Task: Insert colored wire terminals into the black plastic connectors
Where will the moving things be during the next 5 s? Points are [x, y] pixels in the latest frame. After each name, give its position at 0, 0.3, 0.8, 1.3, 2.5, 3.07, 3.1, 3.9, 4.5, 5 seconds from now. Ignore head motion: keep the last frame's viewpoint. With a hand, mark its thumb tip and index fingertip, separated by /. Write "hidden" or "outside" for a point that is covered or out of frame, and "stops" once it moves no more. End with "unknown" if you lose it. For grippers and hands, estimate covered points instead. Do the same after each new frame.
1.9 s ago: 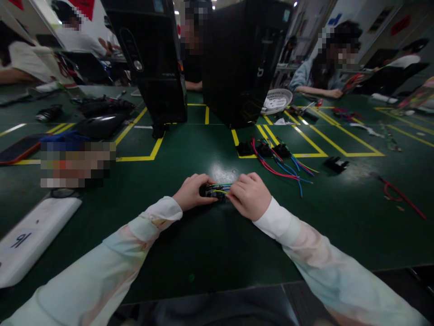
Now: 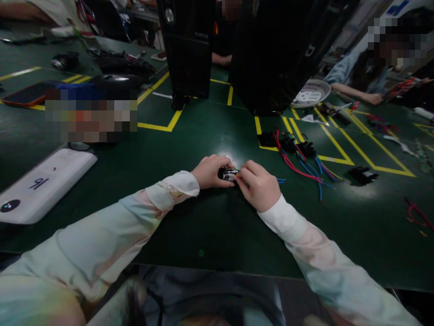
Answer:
right hand: [237, 176]/[239, 181] [241, 179]/[237, 182] [242, 175]/[238, 177] [246, 177]/[242, 177] stops

